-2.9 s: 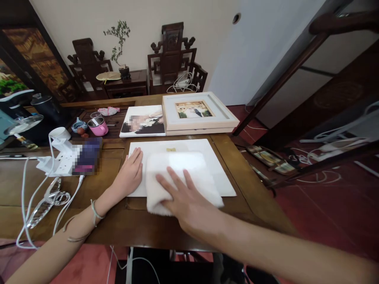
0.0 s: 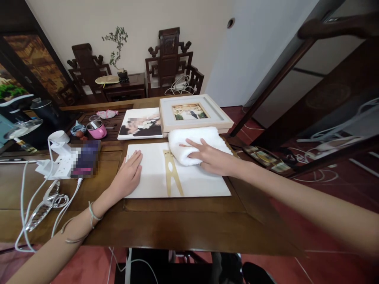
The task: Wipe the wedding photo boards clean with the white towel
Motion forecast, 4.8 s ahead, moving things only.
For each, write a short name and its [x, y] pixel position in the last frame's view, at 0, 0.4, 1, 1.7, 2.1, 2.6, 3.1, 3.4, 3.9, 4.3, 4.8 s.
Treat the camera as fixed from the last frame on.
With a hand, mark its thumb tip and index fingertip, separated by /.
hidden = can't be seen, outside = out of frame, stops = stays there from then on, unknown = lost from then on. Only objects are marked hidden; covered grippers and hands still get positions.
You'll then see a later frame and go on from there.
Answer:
white fluffy towel: [198, 147] [225, 196] [200, 149] [199, 155] [216, 183] [188, 152] [203, 183] [186, 156] [195, 180] [189, 169] [180, 155]
right hand: [209, 162]/[188, 161] [244, 225]/[221, 231] [216, 168]/[194, 169] [212, 173]/[190, 172] [229, 209]/[205, 208] [191, 172]/[171, 165] [208, 209]/[187, 207] [192, 175]/[172, 172] [199, 205]/[176, 200] [190, 193]/[168, 187] [183, 175]/[163, 168]

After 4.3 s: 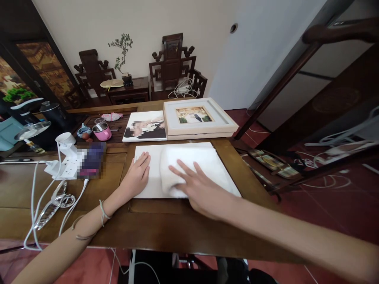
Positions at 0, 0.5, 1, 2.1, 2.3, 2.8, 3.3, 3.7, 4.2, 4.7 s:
white fluffy towel: [194, 171] [185, 157] [185, 176] [164, 183] [177, 183] [153, 148] [209, 151] [228, 186] [206, 148] [231, 202]
left hand: [148, 167]/[153, 156] [148, 167]/[153, 157] [148, 168]/[153, 157] [134, 155]/[140, 147] [144, 162]/[146, 152] [149, 168]/[155, 157] [149, 170]/[153, 158] [152, 171]/[151, 158] unknown
right hand: [195, 195]/[173, 189] [188, 177]/[167, 170] [185, 198]/[165, 191] [167, 213]/[154, 206] [185, 202]/[168, 204] [148, 152]/[144, 159] [208, 153]/[190, 151] [244, 211]/[225, 219] [217, 166]/[199, 164] [257, 235]/[243, 240]

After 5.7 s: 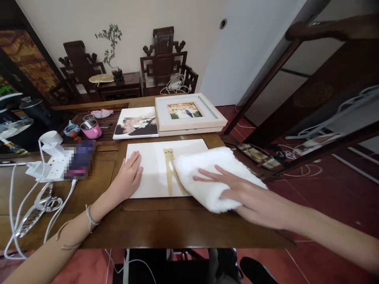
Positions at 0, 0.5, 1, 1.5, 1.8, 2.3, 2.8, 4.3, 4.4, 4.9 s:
white fluffy towel: [216, 178] [203, 158] [196, 161] [197, 195] [181, 159] [189, 198] [167, 151] [170, 155] [162, 150] [164, 145]
right hand: [235, 202]/[216, 208] [210, 180]/[191, 178] [203, 180]/[182, 178] [193, 226]/[179, 220] [185, 179]/[163, 174] [181, 235]/[166, 221] [164, 171]/[151, 166] [169, 168]/[151, 165] [157, 157]/[142, 158] [156, 145]/[148, 149]

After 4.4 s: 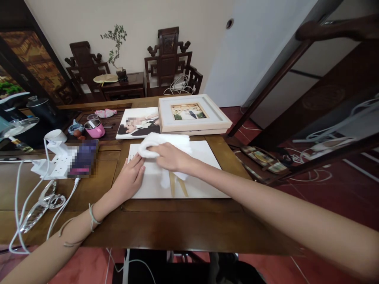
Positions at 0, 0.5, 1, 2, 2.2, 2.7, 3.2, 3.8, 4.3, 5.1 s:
white fluffy towel: [165, 151] [167, 145] [222, 177] [225, 191] [213, 166] [207, 153] [213, 170] [211, 192] [186, 151] [175, 154]
right hand: [159, 158]/[145, 158] [158, 145]/[151, 149] [235, 203]/[214, 205] [246, 216]/[226, 225] [231, 189]/[212, 191] [220, 171]/[201, 172] [229, 193]/[206, 192] [223, 222]/[199, 219] [189, 168]/[169, 162] [174, 174]/[157, 167]

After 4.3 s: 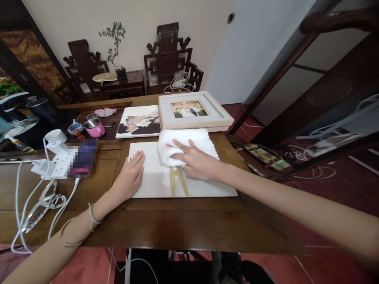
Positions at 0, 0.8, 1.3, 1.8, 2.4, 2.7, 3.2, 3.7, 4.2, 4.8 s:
white fluffy towel: [187, 149] [176, 153] [187, 203] [170, 153] [176, 164] [161, 166] [174, 157] [144, 144] [215, 151] [209, 152]
right hand: [189, 167]/[169, 161] [174, 173]/[158, 166] [179, 236]/[163, 226] [165, 173]/[153, 167] [169, 185]/[157, 177] [155, 193]/[144, 186] [178, 167]/[159, 168] [138, 146]/[134, 151] [215, 154]/[199, 152] [223, 170]/[202, 171]

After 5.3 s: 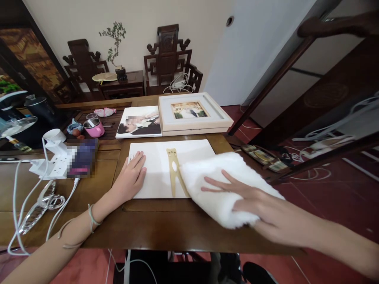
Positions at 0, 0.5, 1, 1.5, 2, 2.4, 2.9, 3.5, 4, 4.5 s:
white fluffy towel: [225, 188] [205, 144] [228, 193] [195, 147] [207, 197] [184, 151] [190, 189] [180, 183] [173, 155] [173, 192]
left hand: [146, 169]/[148, 157] [145, 168]/[148, 157] [145, 168]/[148, 156] [144, 167]/[147, 156] [144, 167]/[147, 156] [144, 167]/[147, 156] [142, 169]/[147, 157] [143, 169]/[148, 156] [142, 166]/[147, 155] [137, 159]/[141, 150]
right hand: [249, 214]/[228, 218] [217, 158]/[200, 162] [254, 222]/[228, 224] [197, 164]/[177, 160] [214, 230]/[188, 223] [181, 169]/[164, 162] [181, 220]/[165, 209] [173, 215]/[160, 207] [163, 176]/[155, 167] [179, 223]/[161, 216]

